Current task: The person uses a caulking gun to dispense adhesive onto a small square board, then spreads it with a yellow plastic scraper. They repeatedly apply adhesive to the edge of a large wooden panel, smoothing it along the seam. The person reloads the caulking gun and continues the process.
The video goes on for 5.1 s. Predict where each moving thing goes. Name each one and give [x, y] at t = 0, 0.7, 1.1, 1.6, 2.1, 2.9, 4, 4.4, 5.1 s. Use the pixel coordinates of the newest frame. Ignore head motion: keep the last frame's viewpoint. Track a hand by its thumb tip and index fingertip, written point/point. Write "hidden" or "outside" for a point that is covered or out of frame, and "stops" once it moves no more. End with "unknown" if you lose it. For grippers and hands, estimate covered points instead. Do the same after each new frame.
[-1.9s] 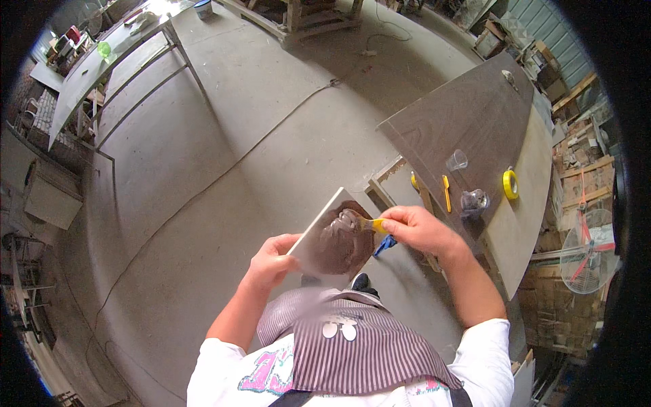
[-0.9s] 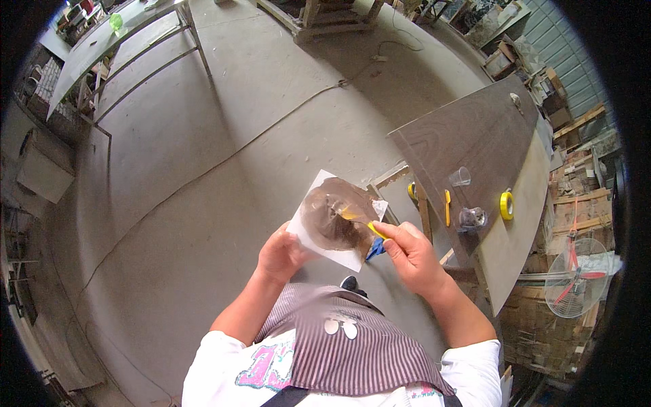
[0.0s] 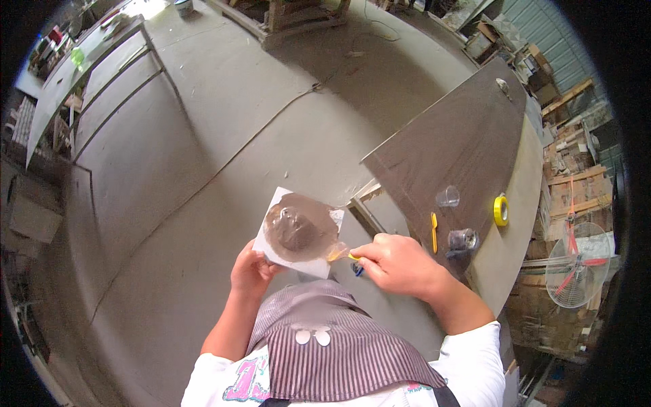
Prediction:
small white square board with brown adhesive: [299, 231] [323, 152] [334, 129] [332, 127] [333, 125] [323, 127] [310, 141] [301, 146] [301, 146]
yellow plastic scraper: [349, 254] [411, 160] [424, 156] [429, 153] [430, 164] [317, 158] [317, 169] [310, 176] [311, 175]
slim yellow utility knife: [434, 232] [434, 232] [434, 232] [434, 232] [434, 232] [434, 232] [450, 128] [449, 133] [451, 126]
left hand: [258, 254]/[274, 235] [282, 141]/[296, 147] [300, 103]/[311, 116] [300, 102]/[311, 111] [302, 99]/[312, 110] [291, 102]/[312, 113] [276, 120]/[291, 129] [269, 124]/[281, 132] [272, 122]/[281, 133]
right hand: [368, 260]/[358, 248] [416, 173]/[408, 173] [432, 164]/[428, 168] [438, 157]/[433, 163] [440, 167]/[436, 172] [362, 195]/[357, 202] [456, 152]/[455, 149] [454, 151]/[455, 147] [457, 142]/[459, 134]

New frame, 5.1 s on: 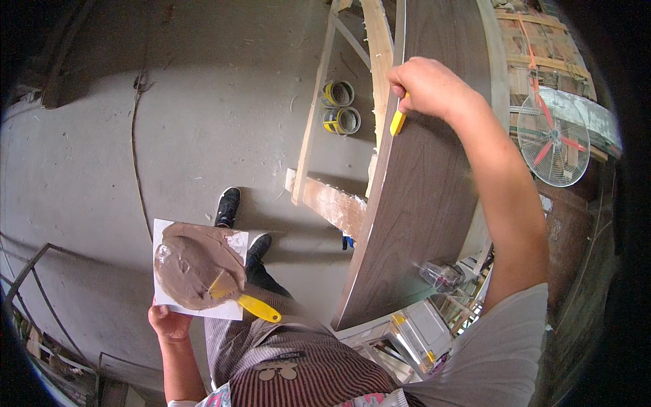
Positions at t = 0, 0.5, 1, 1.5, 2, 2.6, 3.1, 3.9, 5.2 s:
yellow plastic scraper: [242, 299] [242, 301] [242, 301] [241, 300] [238, 297] [238, 298] [238, 298] [237, 297] [241, 284]
slim yellow utility knife: [401, 114] [393, 152] [394, 134] [403, 87] [433, 169] [377, 175] [377, 215] [374, 226] [332, 327]
left hand: [163, 308]/[170, 270] [162, 308]/[171, 270] [163, 310]/[170, 272] [164, 309]/[171, 271] [158, 301]/[169, 263] [156, 301]/[168, 259] [156, 301]/[167, 259] [157, 301]/[170, 260] [158, 293]/[170, 268]
right hand: [407, 106]/[409, 90] [400, 146]/[399, 129] [402, 125]/[400, 109] [409, 78]/[410, 66] [429, 178]/[428, 174] [362, 165]/[365, 174] [367, 198]/[367, 207] [366, 216]/[365, 221] [321, 326]/[328, 318]

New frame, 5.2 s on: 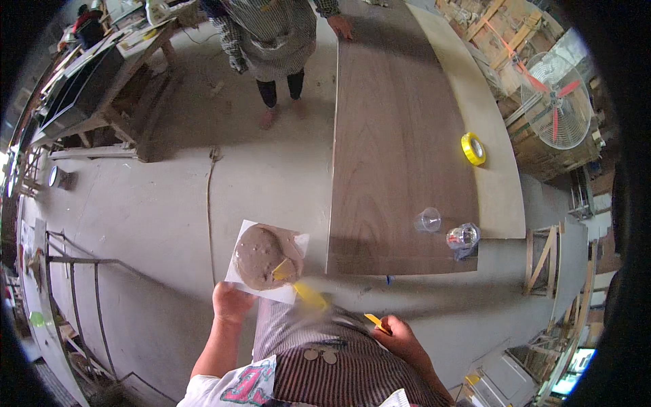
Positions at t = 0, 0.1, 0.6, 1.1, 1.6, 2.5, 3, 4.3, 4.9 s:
small white square board with brown adhesive: [267, 260] [267, 261] [267, 266] [273, 269] [279, 270] [288, 274] [284, 270] [334, 289] [317, 275]
yellow plastic scraper: [297, 286] [298, 284] [301, 287] [307, 292] [315, 293] [325, 293] [346, 290] [348, 283] [333, 288]
slim yellow utility knife: [378, 324] [376, 320] [378, 301] [385, 306] [389, 307] [347, 306] [383, 292] [362, 271] [353, 307]
left hand: [227, 284]/[241, 269] [228, 287]/[242, 269] [231, 293]/[241, 279] [236, 296]/[248, 282] [245, 305]/[254, 283] [260, 312]/[267, 285] [267, 317]/[266, 287] [307, 307]/[323, 286] [281, 297]/[297, 274]
right hand: [371, 332]/[380, 329] [369, 328]/[376, 326] [366, 316]/[374, 311] [371, 319]/[378, 316] [368, 313]/[376, 313] [347, 309]/[343, 293] [365, 297]/[359, 296] [363, 279]/[361, 276] [365, 309]/[341, 289]

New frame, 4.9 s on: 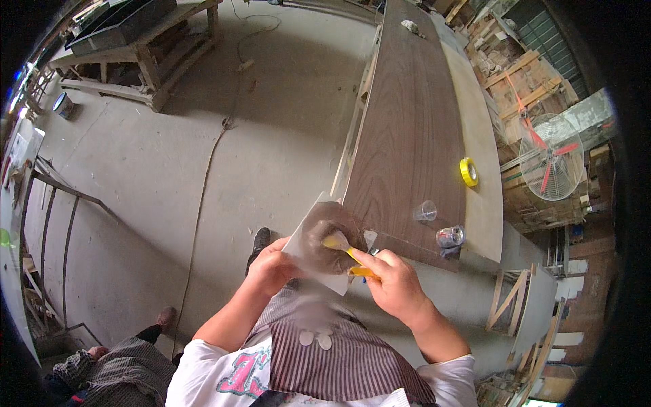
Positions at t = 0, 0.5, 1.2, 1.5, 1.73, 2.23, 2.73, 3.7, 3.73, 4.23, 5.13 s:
small white square board with brown adhesive: [329, 242] [318, 245] [304, 241] [291, 237] [276, 231] [266, 234] [264, 227] [278, 222] [278, 222] [257, 212] [262, 215]
yellow plastic scraper: [350, 250] [351, 255] [341, 261] [334, 264] [361, 235] [365, 176] [362, 178] [314, 236] [313, 236] [352, 200] [365, 206]
slim yellow utility knife: [365, 272] [373, 269] [360, 280] [345, 280] [377, 250] [368, 187] [365, 189] [332, 259] [332, 261] [360, 209] [364, 218]
left hand: [290, 257]/[307, 240] [270, 260]/[292, 246] [262, 262]/[280, 243] [254, 259]/[269, 242] [243, 255]/[253, 239] [229, 252]/[244, 242] [230, 246]/[242, 235] [240, 246]/[256, 232] [239, 246]/[255, 231] [222, 237]/[236, 222] [225, 235]/[239, 223]
right hand: [374, 276]/[360, 251] [367, 268]/[361, 252] [356, 281]/[347, 262] [354, 284]/[340, 266] [373, 251]/[367, 233] [368, 192]/[368, 176] [366, 194]/[365, 178] [335, 258]/[319, 235] [334, 259]/[319, 236] [361, 215]/[356, 200] [368, 222]/[365, 205]

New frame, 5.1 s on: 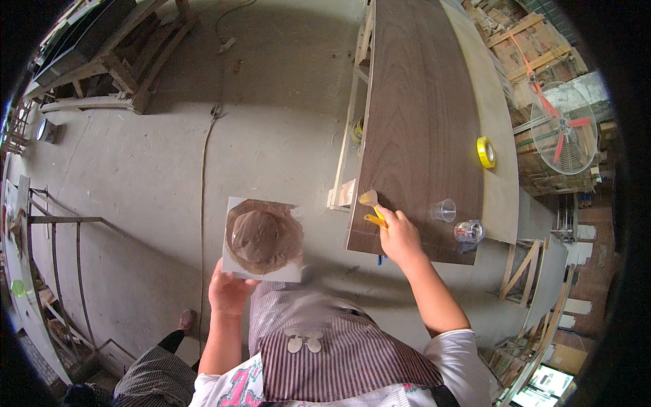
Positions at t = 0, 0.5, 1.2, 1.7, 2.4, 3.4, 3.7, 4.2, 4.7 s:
small white square board with brown adhesive: [263, 239] [276, 235] [254, 233] [255, 226] [257, 223] [255, 224] [255, 229] [256, 247] [268, 264]
yellow plastic scraper: [376, 208] [317, 257] [290, 258] [290, 252] [291, 250] [290, 252] [290, 257] [291, 271] [303, 286]
slim yellow utility knife: [376, 221] [335, 290] [373, 173] [364, 175] [355, 229] [360, 200] [356, 217] [354, 261] [325, 311]
left hand: [228, 271]/[240, 250] [241, 270]/[250, 253] [216, 267]/[230, 240] [215, 259]/[231, 231] [216, 254]/[230, 224] [214, 260]/[228, 229] [213, 262]/[228, 232] [219, 280]/[230, 258] [231, 299]/[234, 301]
right hand: [381, 226]/[377, 206] [328, 294]/[336, 271] [378, 175]/[372, 182] [361, 167]/[361, 181] [352, 222]/[355, 233] [357, 194]/[355, 205] [353, 211]/[351, 222] [352, 257]/[345, 264] [309, 325]/[311, 311]

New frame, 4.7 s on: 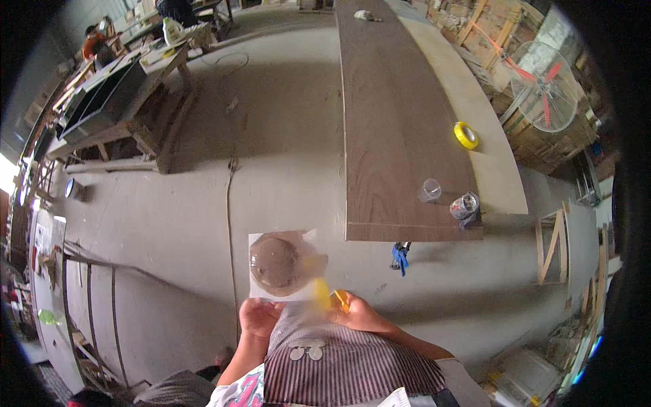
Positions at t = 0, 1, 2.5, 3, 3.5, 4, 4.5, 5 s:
small white square board with brown adhesive: [285, 266] [284, 286] [297, 299] [310, 307] [314, 293] [311, 295] [311, 297] [316, 298]
yellow plastic scraper: [318, 282] [323, 310] [353, 306] [344, 297] [315, 316] [339, 305] [322, 334] [318, 320]
slim yellow utility knife: [341, 300] [332, 325] [373, 301] [367, 286] [313, 313] [355, 316] [327, 343] [315, 331]
left hand: [255, 300]/[258, 300] [256, 317]/[268, 295] [264, 327]/[284, 308] [282, 318]/[301, 306] [290, 303]/[304, 293] [265, 306]/[294, 288] [266, 310]/[294, 293] [273, 315]/[298, 299]
right hand: [326, 313]/[328, 304] [319, 327]/[332, 314] [365, 306]/[360, 303] [350, 291]/[349, 293] [321, 320]/[320, 309] [349, 325]/[348, 307] [332, 350]/[327, 329] [323, 344]/[320, 327]

